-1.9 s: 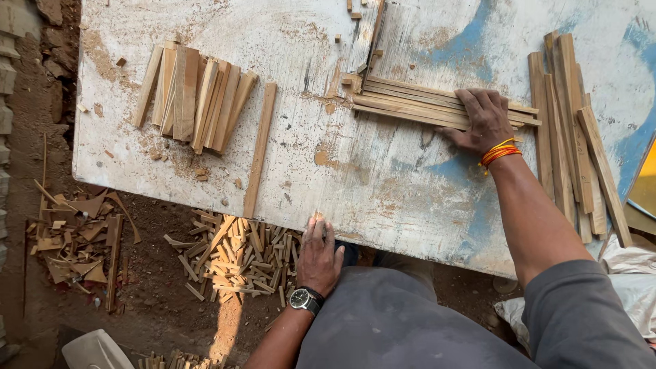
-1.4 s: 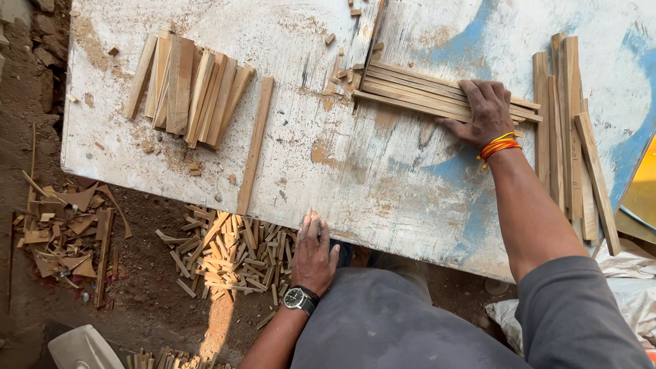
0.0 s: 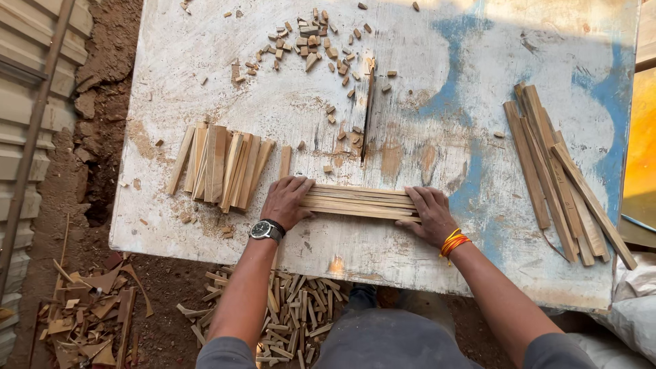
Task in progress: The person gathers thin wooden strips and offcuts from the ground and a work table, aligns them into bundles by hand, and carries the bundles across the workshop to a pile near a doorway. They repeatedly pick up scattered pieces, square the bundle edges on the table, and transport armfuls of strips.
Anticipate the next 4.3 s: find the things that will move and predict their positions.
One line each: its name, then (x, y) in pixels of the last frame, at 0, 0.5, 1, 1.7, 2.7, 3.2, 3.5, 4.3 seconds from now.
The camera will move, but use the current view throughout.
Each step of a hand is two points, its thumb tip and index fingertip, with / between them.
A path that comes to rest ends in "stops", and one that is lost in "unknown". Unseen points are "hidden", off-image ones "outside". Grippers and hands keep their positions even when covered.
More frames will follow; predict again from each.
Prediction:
small bundle of thin wooden strips: (359, 202) (363, 166) (364, 154) (395, 141) (324, 199) (329, 158) (330, 154) (303, 221)
left hand: (311, 217)/(312, 179) (317, 181)/(317, 143) (319, 173)/(317, 131) (319, 140)/(299, 108) (311, 215)/(312, 181) (317, 175)/(317, 140) (315, 169)/(317, 134) (305, 243)/(279, 210)
right hand: (398, 225)/(409, 187) (407, 190)/(414, 153) (405, 180)/(415, 143) (409, 163)/(422, 131) (388, 247)/(408, 212) (481, 313)/(502, 291) (489, 329)/(511, 312) (392, 279)/(392, 254)

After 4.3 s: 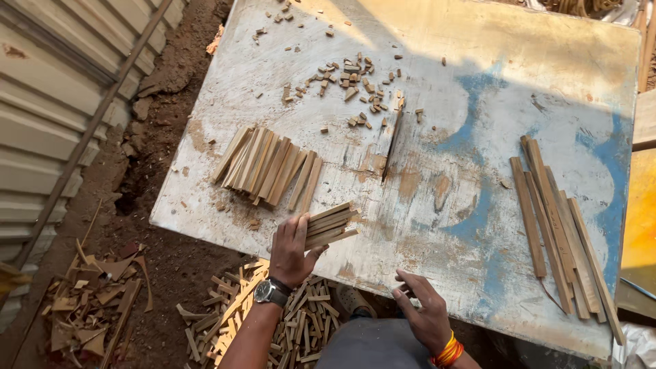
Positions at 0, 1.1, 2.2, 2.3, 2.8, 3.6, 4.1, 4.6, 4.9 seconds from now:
small bundle of thin wooden strips: (324, 227) (272, 155) hidden hidden hidden hidden hidden hidden hidden
bundle of long wooden strips: (555, 234) (555, 234) (523, 230) (525, 234) (536, 233) (514, 219) (474, 236) (473, 234) (480, 232)
left hand: (322, 247)/(306, 212) (268, 181)/(260, 170) (501, 242)/(485, 234) (498, 247)/(484, 237) (514, 261)/(494, 237) (487, 259)/(466, 237) (449, 267)/(431, 252) (448, 264)/(437, 252) (462, 283)/(439, 255)
right hand: (398, 294)/(400, 271) (484, 296)/(489, 282) (506, 255)/(522, 244) (507, 257)/(521, 243) (519, 247)/(513, 240) (495, 243)/(493, 222) (465, 253)/(472, 237) (460, 247)/(472, 234) (468, 248)/(472, 235)

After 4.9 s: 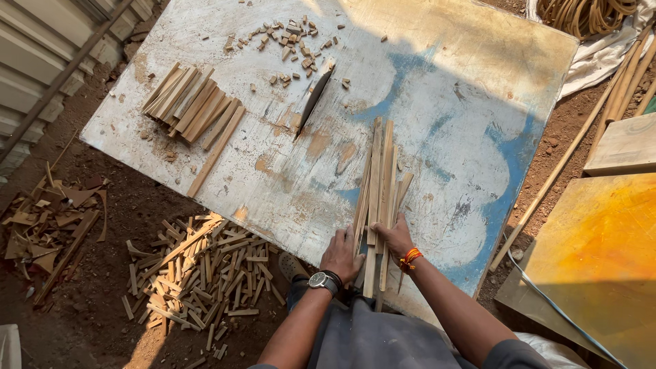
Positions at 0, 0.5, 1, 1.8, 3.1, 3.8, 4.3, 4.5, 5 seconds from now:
bundle of long wooden strips: (378, 205) (380, 199) (374, 203) (366, 203) (356, 200) (373, 220) (388, 227) (389, 227) (413, 230)
left hand: (361, 254)/(347, 225) (350, 237)/(336, 218) (369, 238)/(349, 212) (366, 244)/(339, 215) (373, 259)/(332, 222) (346, 267)/(339, 218) (348, 248)/(310, 198) (335, 253)/(306, 200) (368, 258)/(351, 200)
right hand: (374, 223)/(386, 214) (379, 220)/(404, 213) (375, 220)/(383, 218) (374, 212)/(373, 213) (376, 199)/(384, 200) (392, 242)/(366, 195) (400, 261)/(414, 211) (410, 261)/(424, 213) (425, 262)/(425, 226)

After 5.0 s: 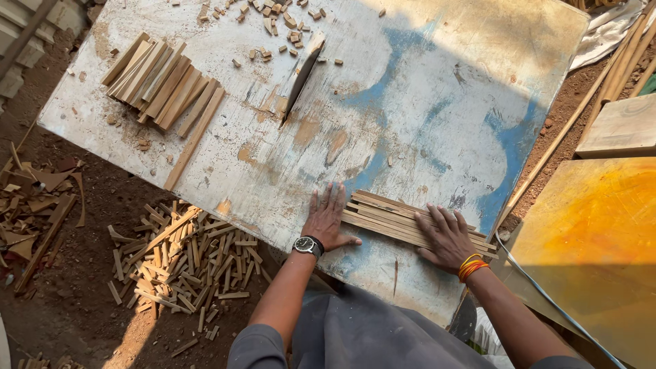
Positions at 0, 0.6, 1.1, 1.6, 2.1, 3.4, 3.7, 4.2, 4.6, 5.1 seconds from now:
bundle of long wooden strips: (408, 223) (415, 225) (416, 226) (423, 230) (431, 232) (350, 169) (354, 167) (358, 163) (359, 157) (362, 152)
left hand: (360, 248)/(342, 187) (368, 244)/(351, 185) (369, 244)/(358, 184) (378, 247)/(368, 186) (383, 248)/(373, 187) (277, 246)/(267, 219) (272, 252)/(268, 222) stops
right hand: (417, 250)/(418, 214) (416, 253)/(415, 219) (415, 253)/(415, 220) (422, 257)/(425, 220) (421, 256)/(442, 215) (340, 188)/(359, 150) (343, 188)/(363, 148) (349, 185)/(366, 144) (349, 178)/(367, 139) (354, 171)/(369, 132)

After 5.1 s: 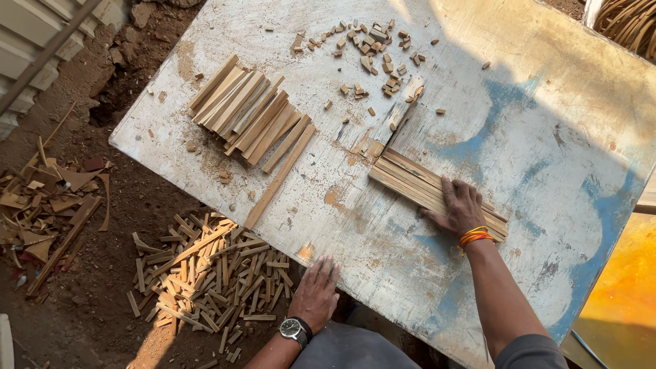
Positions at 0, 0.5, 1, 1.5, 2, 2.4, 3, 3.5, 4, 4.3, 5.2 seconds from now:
bundle of long wooden strips: (435, 196) (436, 186) (436, 177) (448, 186) (345, 231) (344, 225) (369, 184) (377, 171) (384, 160) (405, 159) (328, 206)
right hand: (423, 214)/(444, 176) (424, 203)/(445, 167) (422, 196)/(444, 158) (431, 198)/(460, 169) (334, 248)/(357, 212) (370, 267)/(399, 232) (399, 228)/(422, 193) (404, 216)/(428, 180) (410, 204)/(433, 168) (416, 195)/(442, 161) (324, 235)/(353, 199)

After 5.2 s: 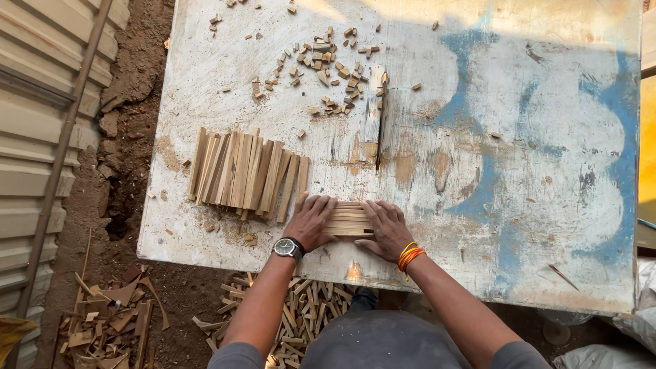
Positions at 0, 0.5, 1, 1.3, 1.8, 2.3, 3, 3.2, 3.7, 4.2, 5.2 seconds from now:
bundle of long wooden strips: (348, 218) (341, 174) (343, 156) (336, 153) (291, 298) outside (228, 171) hidden hidden hidden hidden
stack of short wooden strips: (243, 172) (243, 172) (243, 172) (243, 172) (243, 172) (243, 172) (243, 172) (250, 168) (262, 170) (274, 186) outside
left hand: (334, 240)/(332, 195) (330, 197)/(331, 152) (332, 178)/(331, 134) (331, 177)/(319, 134) (304, 315)/(256, 288) outside (237, 181)/(232, 174) (227, 157)/(210, 158) (249, 159)/(229, 167) (257, 184)/(267, 183) outside
right hand: (357, 246)/(367, 202) (463, 298)/(482, 270) (487, 330)/(510, 306) (479, 320)/(498, 298) (334, 296)/(322, 263) (260, 323)/(258, 313) (325, 244)/(328, 225) (295, 196)/(307, 188) (273, 161)/(287, 169) (286, 170)/(288, 173) outside/(352, 342)

